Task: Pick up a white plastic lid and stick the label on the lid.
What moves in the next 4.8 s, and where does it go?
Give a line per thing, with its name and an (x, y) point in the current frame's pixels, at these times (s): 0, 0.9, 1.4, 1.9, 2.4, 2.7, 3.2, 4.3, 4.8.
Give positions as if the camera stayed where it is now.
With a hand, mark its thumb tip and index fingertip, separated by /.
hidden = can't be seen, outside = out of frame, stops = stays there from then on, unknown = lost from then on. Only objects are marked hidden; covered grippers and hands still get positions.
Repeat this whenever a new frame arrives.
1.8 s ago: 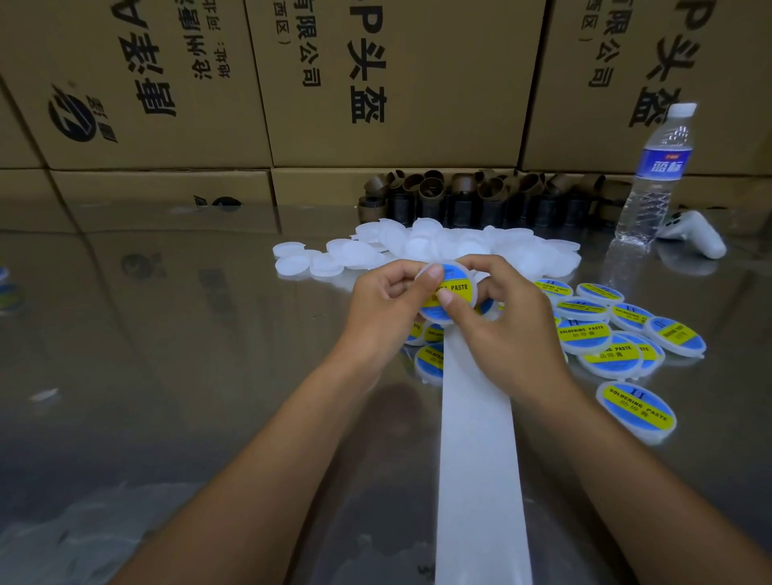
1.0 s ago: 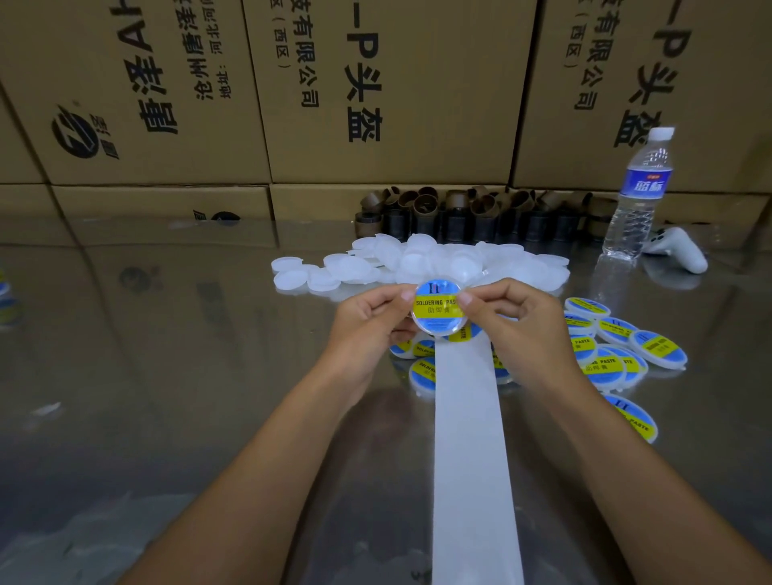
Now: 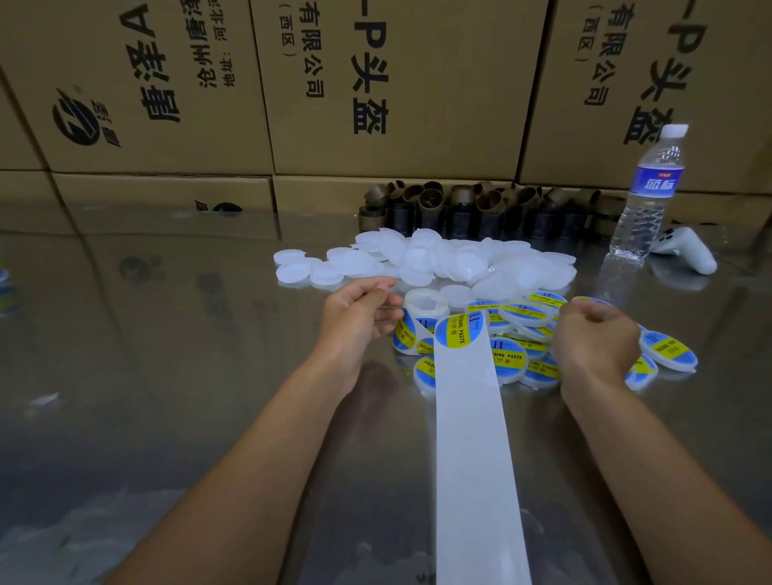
white plastic lid: hidden (348, 256) (359, 257) (392, 269) (393, 291) (397, 298) (405, 328) (407, 341) (402, 341)
round blue and yellow label: (458, 329) (458, 329) (458, 329) (458, 329) (458, 329) (444, 339) (453, 307) (448, 319) (438, 325)
white label backing strip: (476, 449) (476, 449) (476, 449) (476, 449) (476, 449) (463, 446) (463, 427) (445, 431) (439, 431)
left hand: (382, 291)/(397, 282) (352, 254)/(347, 243) (364, 261)/(357, 240) (392, 258)/(401, 236) (391, 278)/(403, 257) (399, 280)/(413, 261) (420, 273)/(434, 301) (430, 303)/(445, 308) (423, 298)/(440, 305)
right hand: (580, 306)/(573, 296) (502, 309)/(491, 298) (504, 308)/(496, 295) (511, 299)/(503, 289) (481, 279)/(488, 297) (454, 304)/(460, 292) (475, 283)/(484, 264) (453, 304)/(451, 289) (442, 313)/(440, 300)

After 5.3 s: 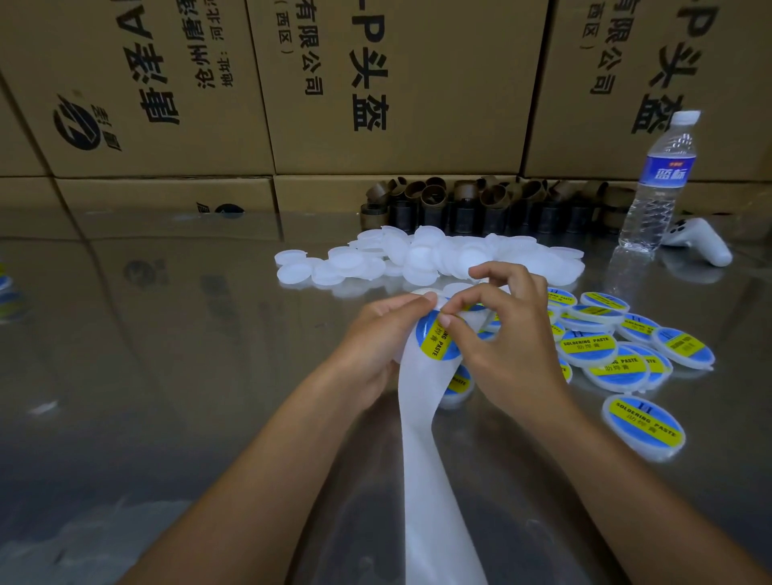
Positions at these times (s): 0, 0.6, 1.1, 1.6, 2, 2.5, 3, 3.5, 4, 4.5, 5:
white plastic lid: (403, 342) (402, 343) (386, 311) (425, 314) (432, 334) (436, 336) (437, 336) (439, 337) (446, 336) stops
round blue and yellow label: (440, 334) (474, 281) (517, 242) (476, 264) (444, 313) (439, 335) (439, 335) (440, 336) (448, 337) stops
white label backing strip: (419, 437) (427, 433) (456, 467) stops
left hand: (433, 298)/(450, 313) (428, 293)/(439, 308) (382, 264)/(391, 274) (388, 251)/(440, 278) (404, 262)/(453, 298) (400, 260)/(458, 309) (400, 258)/(453, 309) (403, 258)/(459, 306) (404, 258)/(477, 314) (407, 262)/(465, 306) (435, 278)/(459, 303)
right hand: (442, 316)/(444, 313) (498, 274)/(482, 257) (502, 271)/(534, 225) (477, 279)/(481, 239) (462, 318)/(425, 293) (443, 330)/(411, 326) (442, 327)/(406, 324) (442, 331)/(406, 320) (442, 325)/(411, 309) (438, 321)/(448, 253) (434, 314)/(441, 285)

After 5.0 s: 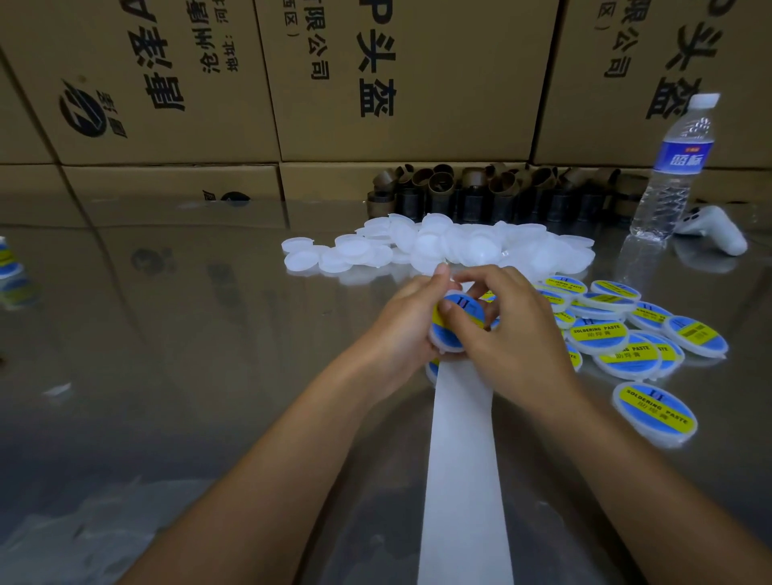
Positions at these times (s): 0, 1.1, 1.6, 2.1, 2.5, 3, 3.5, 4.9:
white plastic lid: (457, 322) (449, 289) (462, 284) (459, 277) (454, 272) (552, 296) (557, 317) hidden
round blue and yellow label: (457, 321) (449, 289) (462, 284) (459, 277) (454, 272) (552, 296) (557, 317) hidden
left hand: (445, 263)/(469, 289) (447, 255)/(472, 250) (478, 286)/(478, 278) (453, 272)/(456, 265) (451, 271)/(450, 261) (426, 282)/(430, 264) (415, 268)/(427, 252) (483, 241)/(490, 240)
right hand: (444, 300)/(451, 271) (455, 273)/(449, 288) (485, 253)/(473, 294) (480, 261)/(480, 261) (470, 273)/(474, 250) (584, 283)/(572, 262) (584, 301)/(592, 283) (567, 286)/(543, 273)

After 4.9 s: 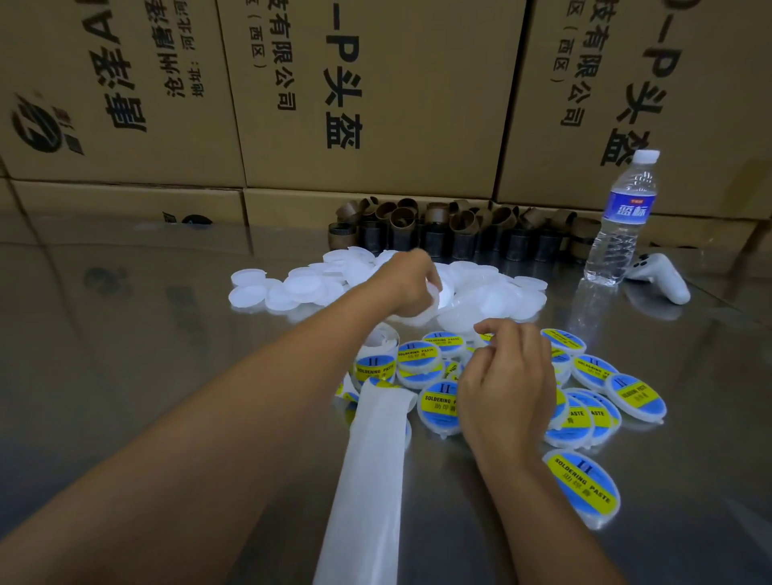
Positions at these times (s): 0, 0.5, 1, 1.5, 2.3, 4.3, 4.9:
white plastic lid: (417, 303) (386, 321) (353, 353) (309, 338) (297, 340) hidden hidden
white label backing strip: (369, 482) (369, 482) (369, 482) (367, 530) (400, 520) hidden hidden
left hand: (427, 287)/(437, 285) (374, 307)/(374, 291) (376, 327)/(380, 319) (322, 305)/(323, 297) (311, 307)/(311, 298) unknown
right hand: (497, 347)/(478, 328) (409, 328)/(411, 352) (378, 343)/(385, 371) (345, 375)/(349, 407) (354, 371)/(366, 397) unknown

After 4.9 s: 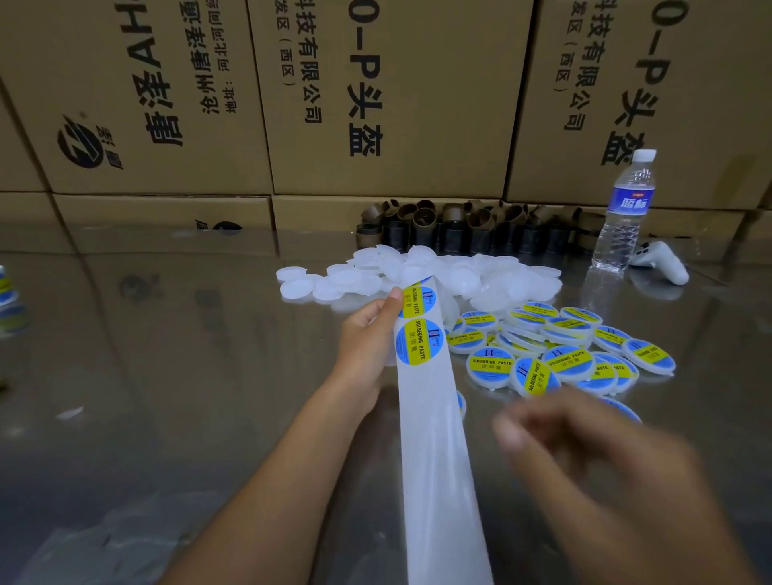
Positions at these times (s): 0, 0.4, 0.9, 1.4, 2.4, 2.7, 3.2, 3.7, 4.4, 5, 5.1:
white plastic lid: hidden (393, 351) (396, 357) (400, 361) (391, 351) (390, 350) (369, 335) (406, 327) (425, 347) stops
round blue and yellow label: hidden (428, 342) (433, 344) (437, 342) (434, 353) (444, 334) (459, 302) (453, 301) (430, 346) stops
white label backing strip: hidden (437, 422) (441, 435) (448, 438) (436, 436) (441, 434) (418, 467) stops

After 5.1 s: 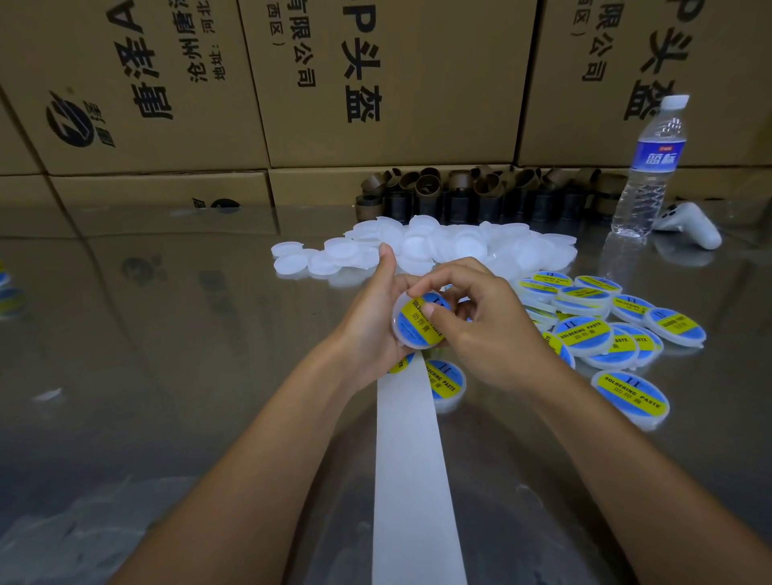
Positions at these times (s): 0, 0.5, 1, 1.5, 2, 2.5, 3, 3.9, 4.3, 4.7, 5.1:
white plastic lid: (421, 320) (424, 319) (427, 316) (429, 300) (432, 297) (440, 279) (443, 275) (426, 274) (487, 265) (507, 310) (503, 320)
round blue and yellow label: (423, 318) (425, 318) (427, 316) (429, 300) (432, 297) (440, 279) (443, 275) (426, 274) (487, 265) (507, 310) (503, 319)
left hand: (392, 246)/(456, 292) (396, 246)/(459, 293) (416, 254)/(456, 290) (427, 267)/(452, 268) (429, 270)/(447, 268) (435, 271)/(443, 266) (444, 290)/(445, 264) (416, 258)/(426, 261) (408, 260)/(409, 251) (393, 262)/(398, 256) (390, 258)/(398, 252)
right hand: (418, 304)/(408, 295) (421, 307)/(408, 296) (429, 298)/(433, 227) (464, 262)/(469, 242) (439, 268)/(432, 280) (441, 264)/(443, 266) (465, 256)/(463, 258) (441, 275)/(434, 243) (502, 264)/(498, 245) (532, 292)/(529, 275) (519, 256)/(517, 242)

